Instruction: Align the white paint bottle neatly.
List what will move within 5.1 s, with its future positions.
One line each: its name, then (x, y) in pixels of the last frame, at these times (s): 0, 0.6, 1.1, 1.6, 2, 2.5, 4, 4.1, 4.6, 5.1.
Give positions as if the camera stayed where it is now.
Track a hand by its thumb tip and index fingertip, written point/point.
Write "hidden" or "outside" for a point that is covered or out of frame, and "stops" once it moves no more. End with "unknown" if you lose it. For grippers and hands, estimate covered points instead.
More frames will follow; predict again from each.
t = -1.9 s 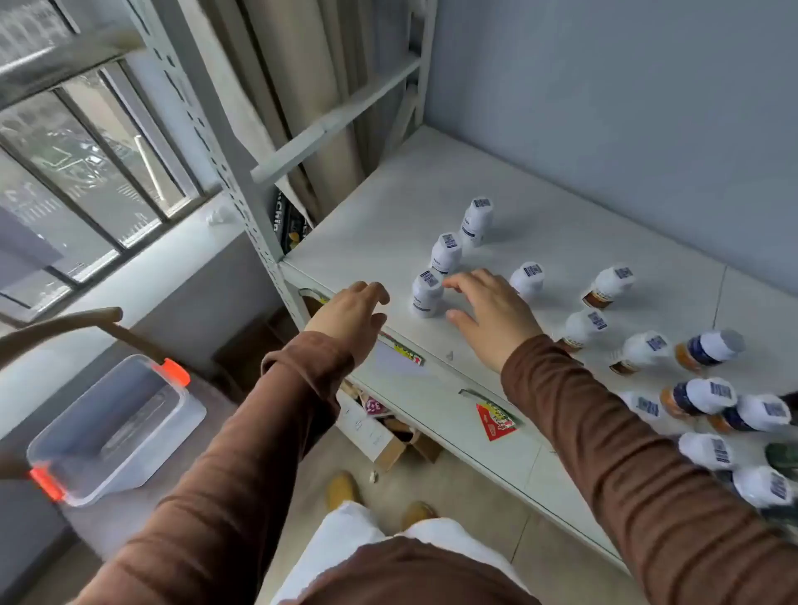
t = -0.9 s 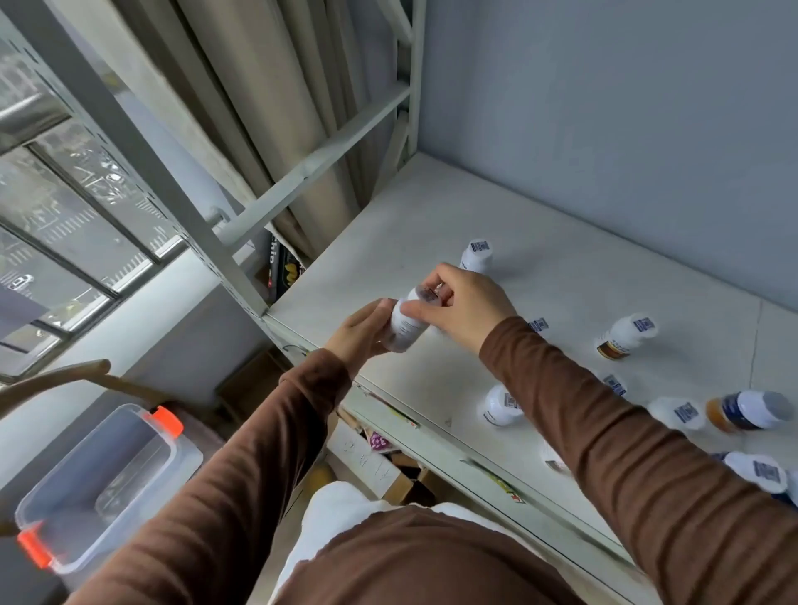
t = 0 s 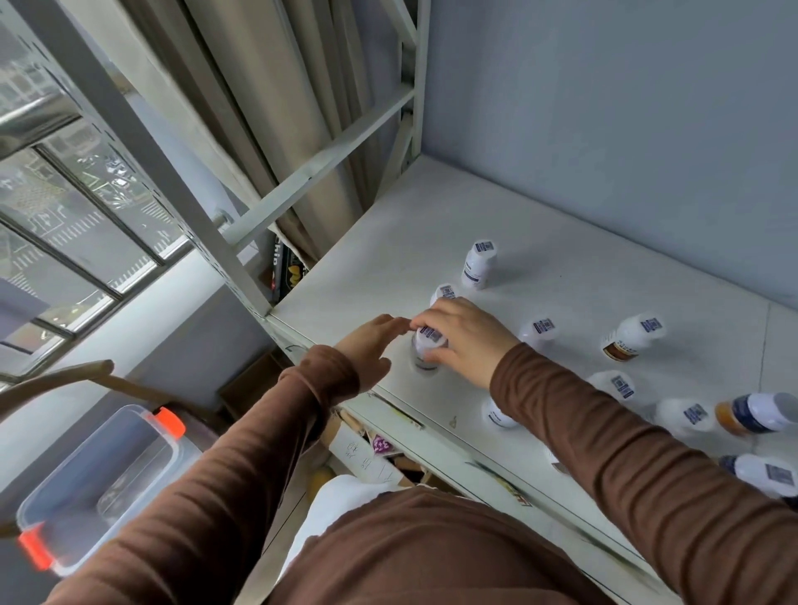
white bottle with blue print: (444, 296) (444, 306) (424, 264) (454, 277) (448, 309) stops
left hand: (386, 356)/(411, 325) (418, 316)/(421, 293) (411, 240)/(437, 266) (432, 293)/(441, 266) (419, 288)/(428, 273) (442, 268)/(450, 250) (428, 260)/(440, 246) (425, 264)/(437, 250) (430, 294)/(434, 269) (475, 418)/(472, 383)
right hand: (423, 352)/(413, 323) (457, 305)/(430, 284) (433, 217)/(450, 244) (455, 274)/(453, 248) (448, 310)/(438, 283) (501, 261)/(470, 240) (473, 260)/(475, 236) (469, 263)/(472, 237) (486, 298)/(483, 272) (514, 415)/(488, 387)

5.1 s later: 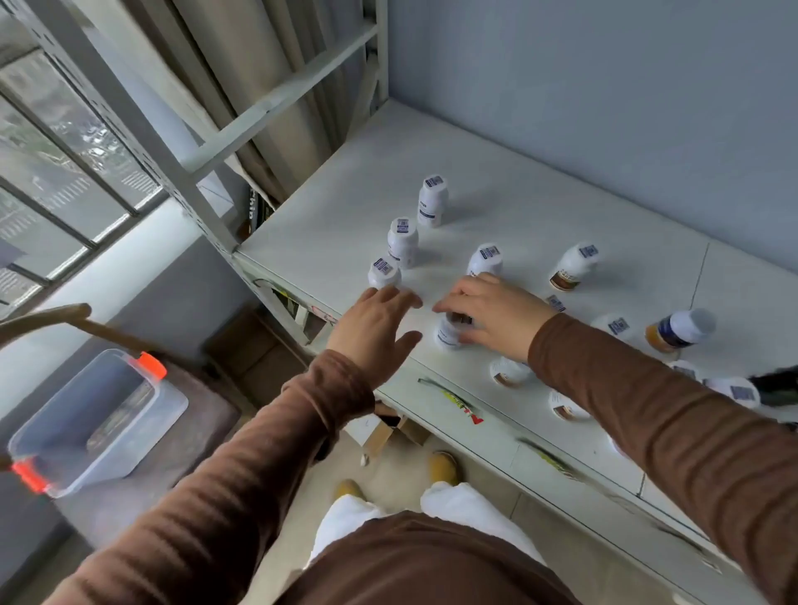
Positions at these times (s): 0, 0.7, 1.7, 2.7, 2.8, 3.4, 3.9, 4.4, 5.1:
white bottle with blue print: (454, 328) (465, 286) (463, 327) stops
white bottle with blue print: (484, 262) (484, 262) (484, 262) (495, 205) (496, 204) (498, 237) (489, 263) stops
white bottle with brown label: (510, 371) (510, 371) (510, 371) (510, 371) (510, 371) (510, 371) (510, 371) (510, 371) (525, 351)
left hand: (419, 330)/(419, 300) (452, 271)/(485, 290) (440, 296)/(444, 267) (480, 189)/(506, 211) (483, 190)/(514, 218) (468, 262)/(474, 227) (459, 262)/(465, 234) (497, 338)/(493, 303) (525, 370)/(523, 353)
right hand: (456, 329)/(435, 306) (475, 237)/(489, 257) (469, 313)/(460, 286) (510, 153)/(524, 172) (510, 151)/(520, 172) (500, 235)/(492, 212) (494, 266)/(482, 237) (532, 339)/(511, 311) (534, 341)/(543, 333)

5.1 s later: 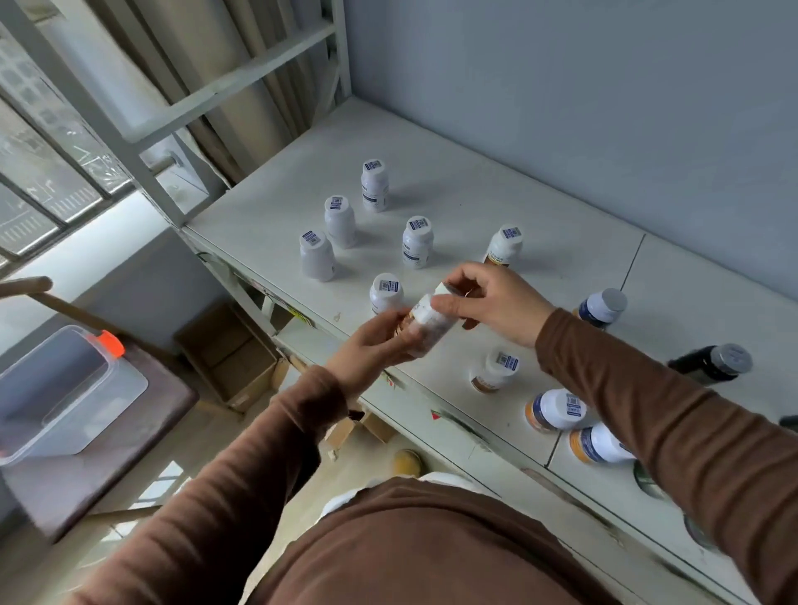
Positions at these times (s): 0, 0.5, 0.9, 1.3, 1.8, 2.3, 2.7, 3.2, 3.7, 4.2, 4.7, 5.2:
white bottle with brown label: (430, 317) (426, 344) (438, 338) (440, 344) (448, 340) stops
white bottle with brown label: (464, 286) (464, 286) (464, 286) (464, 286) (470, 292) (482, 228) (489, 227) (476, 280) (468, 293) stops
white bottle with brown label: (503, 247) (503, 247) (503, 247) (503, 247) (503, 247) (503, 247) (503, 247) (504, 248) (505, 249) (506, 251) (508, 182) (523, 189)
left hand: (421, 331)/(429, 320) (406, 338)/(432, 349) (420, 382)/(420, 328) (419, 357)/(421, 312) (449, 288)/(445, 252) (474, 221)/(474, 228) (471, 213)/(494, 234) (442, 277)/(453, 254) (460, 251)/(467, 234) (480, 249)/(479, 230) (485, 164)/(503, 193) (505, 198)/(515, 195)
right hand: (430, 303)/(441, 297) (426, 301)/(441, 317) (436, 338)/(444, 309) (438, 349)/(437, 312) (476, 297)/(458, 263) (492, 198)/(498, 208) (507, 172)/(519, 205) (475, 276)/(468, 253) (482, 271)/(478, 248) (517, 241)/(494, 228) (530, 134)/(530, 159) (527, 164)/(527, 164)

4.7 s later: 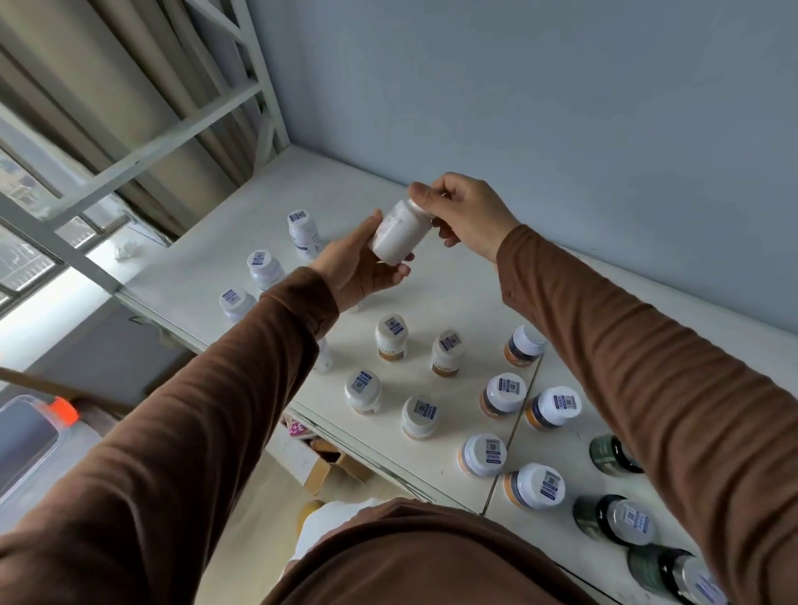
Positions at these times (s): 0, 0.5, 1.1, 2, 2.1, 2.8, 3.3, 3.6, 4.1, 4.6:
white bottle with brown label: (403, 231) (422, 235) (426, 280) stops
white bottle with brown label: (419, 417) (419, 417) (419, 417) (419, 417) (419, 417) (423, 399) (422, 390) (429, 399) (429, 422) (430, 426)
left hand: (383, 214)/(409, 238) (407, 245)/(420, 239) (384, 284)/(396, 264) (373, 401)/(372, 362) (374, 425)/(373, 384) (418, 414)/(423, 403) (399, 390)/(431, 395) (426, 435)/(421, 398) (405, 429)/(401, 387) (419, 366)/(415, 339)
right hand: (412, 185)/(424, 207) (420, 212)/(429, 209) (425, 282)/(423, 259) (429, 400)/(419, 368) (426, 417)/(416, 385) (423, 393)/(434, 376) (410, 364)/(430, 362) (427, 416)/(429, 381) (424, 436)/(415, 392) (455, 354)/(429, 335)

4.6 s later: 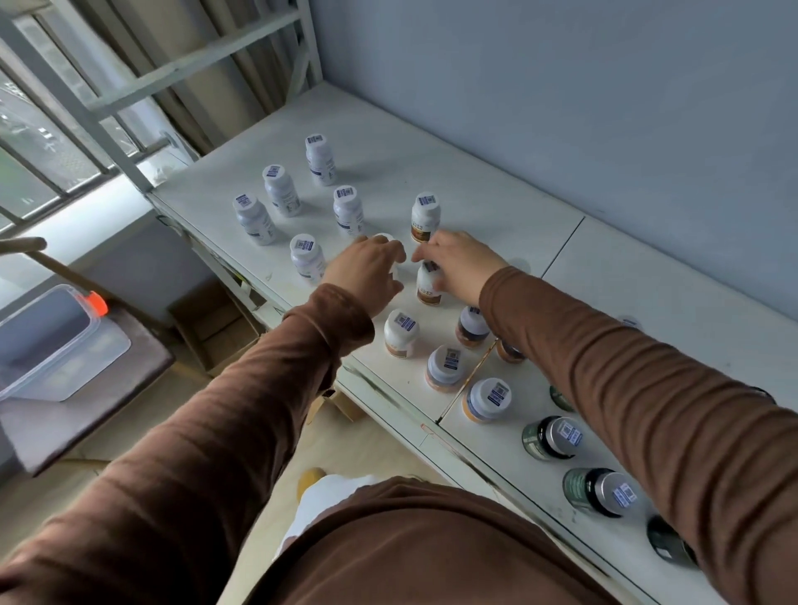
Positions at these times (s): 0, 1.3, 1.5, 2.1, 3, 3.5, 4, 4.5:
white bottle with brown label: (429, 282) (433, 263) (430, 279) (436, 287) stops
white bottle with navy and orange label: (444, 368) (444, 368) (444, 368) (444, 368) (441, 365) (489, 372) (463, 353) (451, 370)
left hand: (400, 279)/(401, 255) (405, 274)/(412, 252) (400, 275)/(407, 252) (406, 293)/(410, 265) (448, 402)/(433, 364) (478, 355)/(514, 383) (454, 382)/(461, 352) (438, 380)/(437, 342)
right hand: (436, 276)/(416, 256) (431, 253)/(429, 230) (432, 274)/(425, 249) (442, 296)/(434, 270) (455, 377)/(449, 344) (513, 328)/(523, 349) (475, 363)/(465, 328) (455, 378)/(439, 343)

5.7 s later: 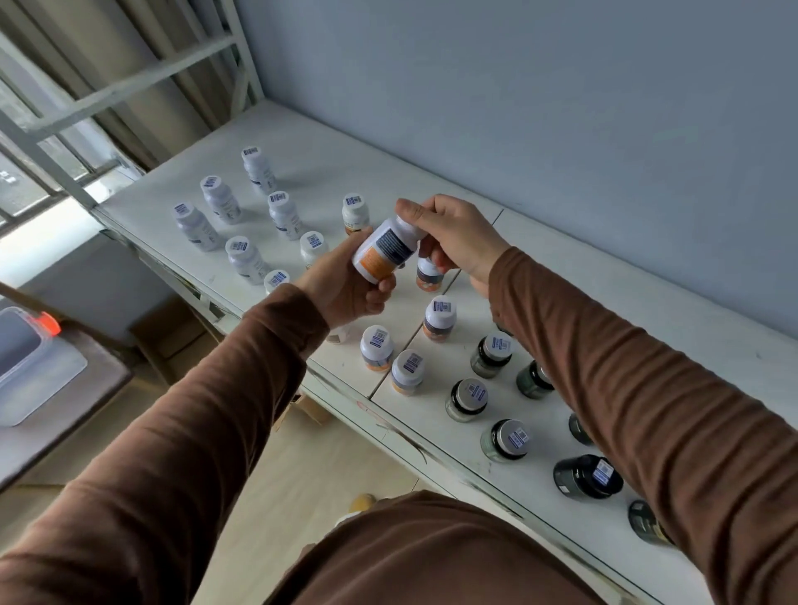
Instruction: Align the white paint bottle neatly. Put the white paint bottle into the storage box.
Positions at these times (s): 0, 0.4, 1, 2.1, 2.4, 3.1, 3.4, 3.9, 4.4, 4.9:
white bottle with navy and orange label: (387, 248) (399, 249) (401, 304) (403, 305) (403, 305) (403, 305) (403, 305) hidden hidden hidden
white bottle with navy and orange label, plain cap: (430, 273) (430, 273) (430, 273) (431, 215) (419, 208) (310, 299) (114, 397) outside outside outside
left hand: (380, 232)/(403, 266) (388, 254)/(398, 251) (374, 287)/(378, 263) (426, 240)/(412, 220) (396, 195)/(424, 216) (325, 333)/(301, 290) (125, 440)/(104, 398) outside outside outside
right hand: (399, 201)/(415, 227) (401, 224)/(413, 224) (404, 294)/(392, 276) (440, 208)/(440, 195) (429, 161)/(449, 185) (294, 274)/(321, 269) (92, 389)/(126, 358) outside outside outside

